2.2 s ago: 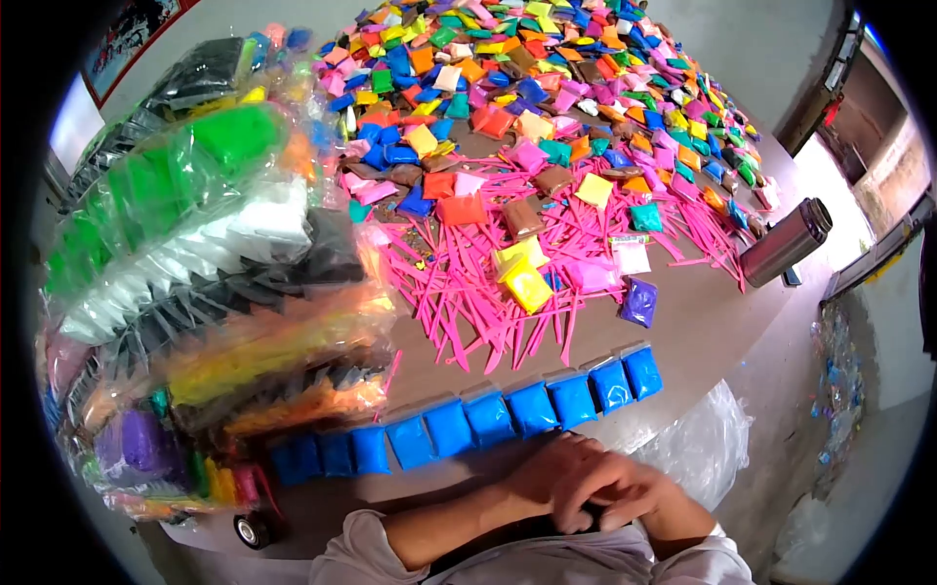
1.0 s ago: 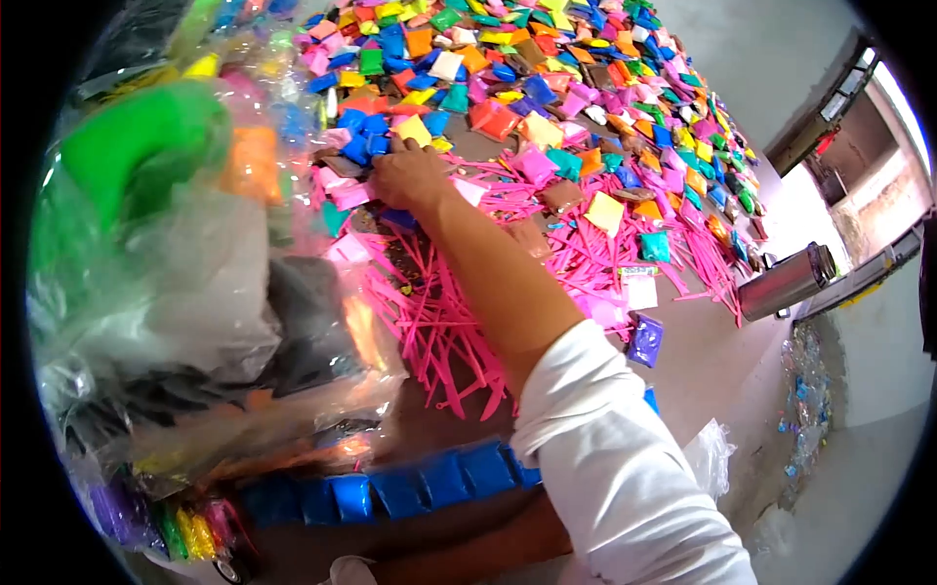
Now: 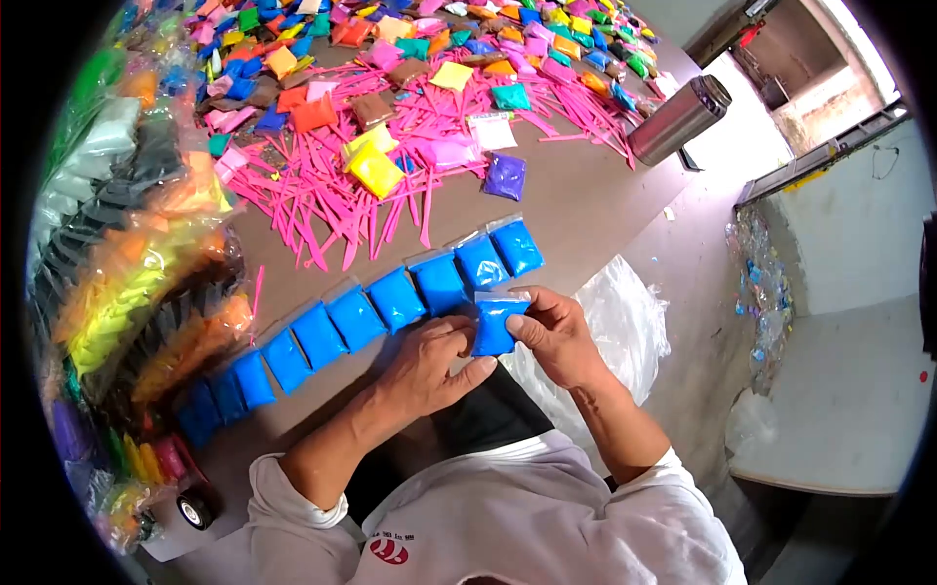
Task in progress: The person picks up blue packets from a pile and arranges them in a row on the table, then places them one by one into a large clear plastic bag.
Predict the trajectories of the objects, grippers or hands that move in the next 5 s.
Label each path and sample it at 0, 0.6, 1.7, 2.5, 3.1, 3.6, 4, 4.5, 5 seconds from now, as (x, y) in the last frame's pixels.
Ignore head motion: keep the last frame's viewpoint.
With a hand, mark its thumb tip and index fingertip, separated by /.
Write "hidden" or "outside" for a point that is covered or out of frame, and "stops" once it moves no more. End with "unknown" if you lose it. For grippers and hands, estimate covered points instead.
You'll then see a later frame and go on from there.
blue packet: (496, 325) (493, 337) (493, 333) (490, 332) (495, 340) (510, 339) (546, 228) (532, 224) (528, 205)
blue packet: (515, 247) (515, 247) (515, 247) (515, 247) (515, 247) (515, 247) (515, 247) (505, 237) (493, 218)
left hand: (493, 360)/(488, 348) (492, 369)/(486, 349) (494, 367)/(486, 351) (493, 360)/(488, 357) (492, 375)/(479, 363) stops
right hand: (510, 319)/(496, 304) (493, 344)/(479, 327) (500, 337)/(482, 319) (521, 334)/(501, 330) (494, 345)/(480, 335) (508, 354)/(498, 333) (550, 228)/(553, 208) (508, 260)/(515, 222) (476, 275)/(482, 236)

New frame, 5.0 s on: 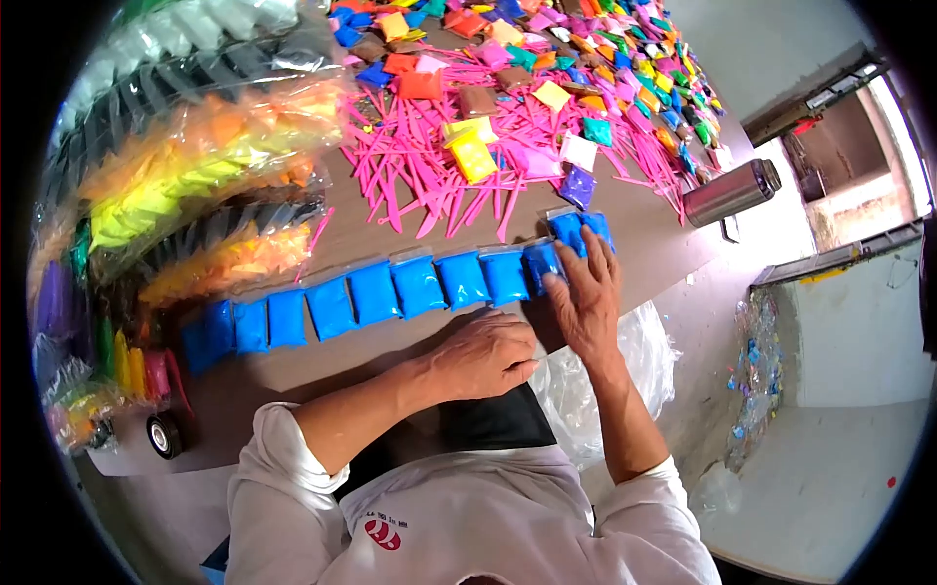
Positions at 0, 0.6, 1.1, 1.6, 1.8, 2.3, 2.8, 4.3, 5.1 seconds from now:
blue packet: (543, 265) (533, 238) (542, 247) stops
blue packet: (505, 276) (502, 251) (510, 255) stops
large clear plastic bag: hidden hidden hidden hidden hidden hidden (603, 368) (517, 391) (493, 405)
left hand: (530, 368)/(520, 363) (526, 370)/(522, 359) (526, 366)/(533, 349) (483, 306)/(480, 325) (500, 330)/(487, 339) (533, 365)/(526, 359) (540, 330)/(522, 339) (446, 454)/(453, 432) (422, 441)/(433, 435)
right hand: (546, 277)/(560, 245) (486, 279)/(494, 250) (438, 293)/(432, 259) (344, 324)/(329, 298) (314, 361)/(307, 342) (520, 421)/(534, 430) (592, 354)/(610, 341) (606, 414)/(599, 419) (641, 399)/(602, 378)

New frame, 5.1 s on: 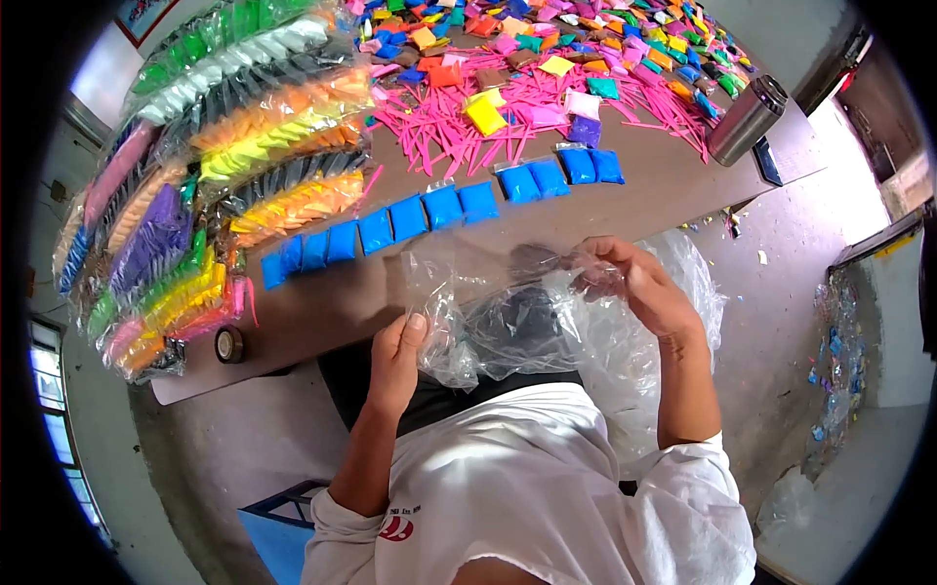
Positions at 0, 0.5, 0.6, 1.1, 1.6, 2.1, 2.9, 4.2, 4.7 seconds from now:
large clear plastic bag: (505, 314) (512, 308) (514, 311) (514, 297) (503, 299) (503, 283) (499, 288) (502, 323) (496, 324)
left hand: (420, 316)/(440, 327) (401, 325)/(432, 333) (394, 325)/(429, 331) (424, 344)/(423, 324) (381, 323)/(394, 317) (371, 299)/(397, 300) (418, 306)/(434, 306) (432, 307)/(449, 305) (419, 300)/(438, 294)
right hand: (611, 266)/(579, 256) (617, 246)/(605, 264) (622, 247)/(607, 260) (608, 232)/(595, 238) (593, 229)/(581, 249) (626, 244)/(633, 226) (471, 351)/(465, 330) (471, 351)/(460, 336) (493, 361)/(481, 341)

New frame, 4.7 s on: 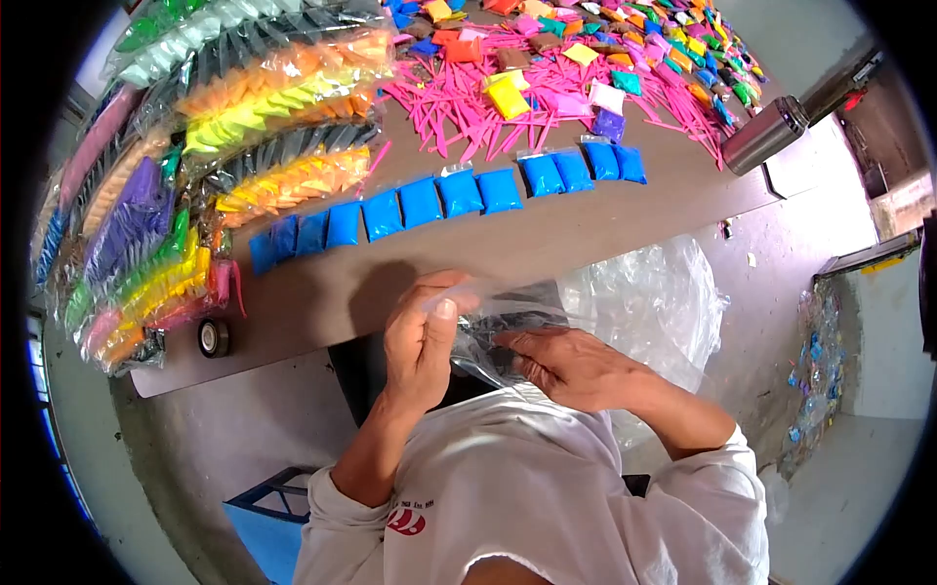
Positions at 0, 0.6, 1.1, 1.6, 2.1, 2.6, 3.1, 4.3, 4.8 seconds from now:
blue packet: (630, 164) (630, 164) (630, 164) (630, 164) (630, 164) (630, 164) (642, 160) (743, 312) (506, 279)
blue packet: (600, 159) (600, 159) (600, 159) (600, 159) (600, 159) (600, 159) (600, 159) (744, 293) (519, 265)
large clear plastic bag: (512, 322) (494, 253) (493, 269) (489, 263) (494, 261) (498, 269) (508, 268) (498, 259) (492, 247)
left hand: (452, 304)/(469, 296) (395, 272)/(423, 269) (397, 275)/(422, 270) (405, 273)/(428, 266) (404, 266)/(431, 267) (404, 277)/(429, 277) (402, 278)/(425, 282) (412, 263)/(433, 264) (420, 268)/(435, 266)
right hand: (520, 367)/(504, 343) (457, 285)/(464, 283) (465, 313)/(468, 286) (538, 298)/(538, 234) (528, 304)/(509, 279) (682, 144)/(677, 149) (634, 164)/(640, 169) (752, 317)/(733, 246) (498, 298)/(516, 251)

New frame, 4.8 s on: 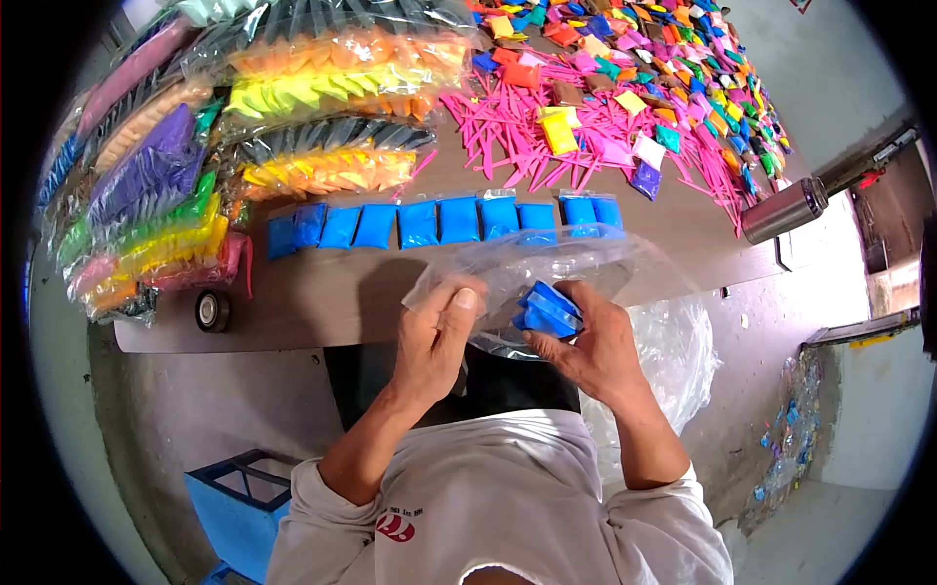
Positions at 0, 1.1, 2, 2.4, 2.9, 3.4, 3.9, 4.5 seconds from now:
blue packet: (546, 317) (489, 298) (488, 292) (492, 296) (487, 299) (480, 290) (479, 297) (478, 306)
blue packet: (556, 304) (500, 292) (499, 279) (505, 282) (498, 283) (491, 279) (491, 286) (490, 302)
left hand: (470, 293)/(479, 292) (452, 291)/(459, 286) (441, 335)/(439, 295) (442, 313)/(435, 292) (447, 333)/(443, 304) (449, 345)/(446, 306) (453, 344)/(445, 311) (451, 325)/(445, 299)
right hand: (532, 333)/(556, 291) (492, 323)/(505, 291) (486, 287)/(483, 274) (485, 293)/(492, 292) (487, 285)/(489, 293) (486, 274)/(487, 284) (492, 307)/(497, 285) (486, 325)/(496, 290)

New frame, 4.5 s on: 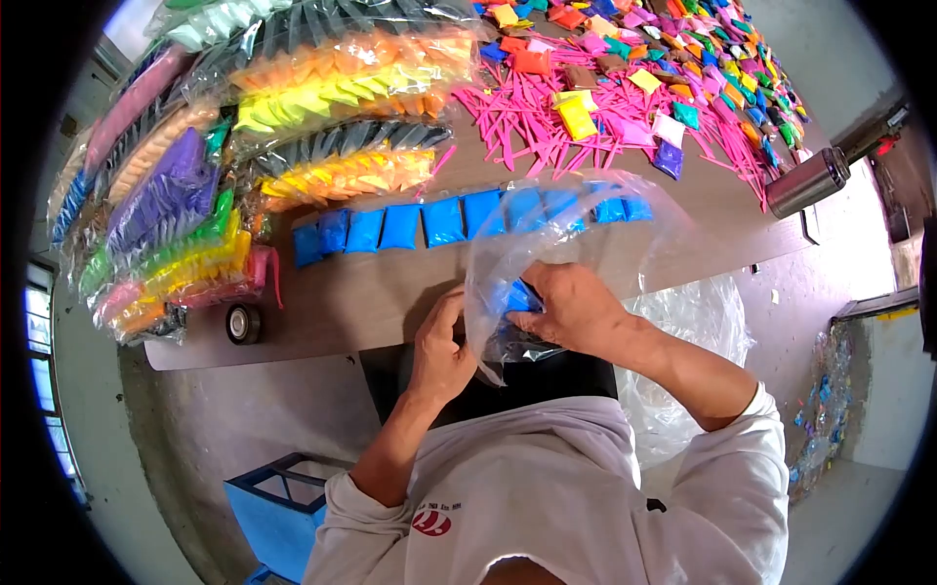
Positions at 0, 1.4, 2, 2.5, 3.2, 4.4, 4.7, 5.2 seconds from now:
blue packet: (509, 301) (488, 315) (499, 314) (494, 315) (494, 316) (502, 311) (494, 315) (493, 315)
blue packet: (521, 295) (498, 308) (512, 308) (508, 308) stops
blue packet: (634, 200) (634, 200) (634, 200) (634, 200) (620, 182) (677, 340) (550, 281) (532, 297)
blue packet: (606, 202) (606, 202) (606, 202) (606, 202) (606, 202) (652, 371) (535, 289) (515, 302)
right hand: (519, 319)/(526, 283) (507, 329)/(516, 313) (528, 346)/(534, 322) (666, 175)/(665, 170) (616, 193)/(613, 183) (657, 380)/(687, 300) (539, 302)/(547, 253) (546, 320)/(538, 283)

